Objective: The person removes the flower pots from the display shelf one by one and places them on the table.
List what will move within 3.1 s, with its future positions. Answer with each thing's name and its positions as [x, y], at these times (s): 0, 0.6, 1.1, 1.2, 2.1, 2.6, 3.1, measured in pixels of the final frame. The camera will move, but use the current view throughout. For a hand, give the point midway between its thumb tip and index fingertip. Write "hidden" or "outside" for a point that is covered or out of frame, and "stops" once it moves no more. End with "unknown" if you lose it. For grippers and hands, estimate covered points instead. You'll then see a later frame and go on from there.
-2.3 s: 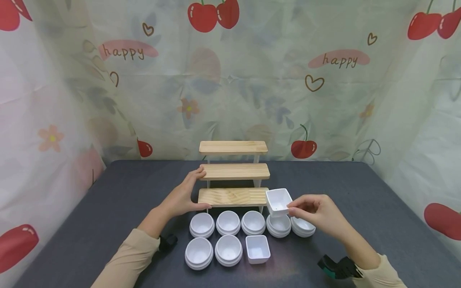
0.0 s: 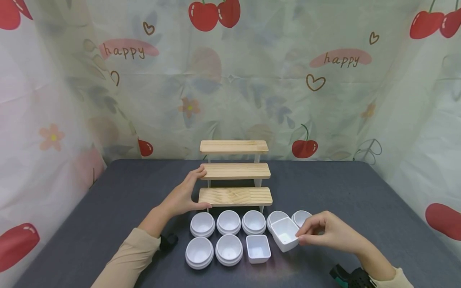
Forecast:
white square flower pot: [286, 234] [284, 239] [284, 243] [284, 244] [283, 247] [283, 247] hidden
right hand: [298, 237] [296, 240] [295, 245] [295, 246] [295, 252] [294, 253] unknown

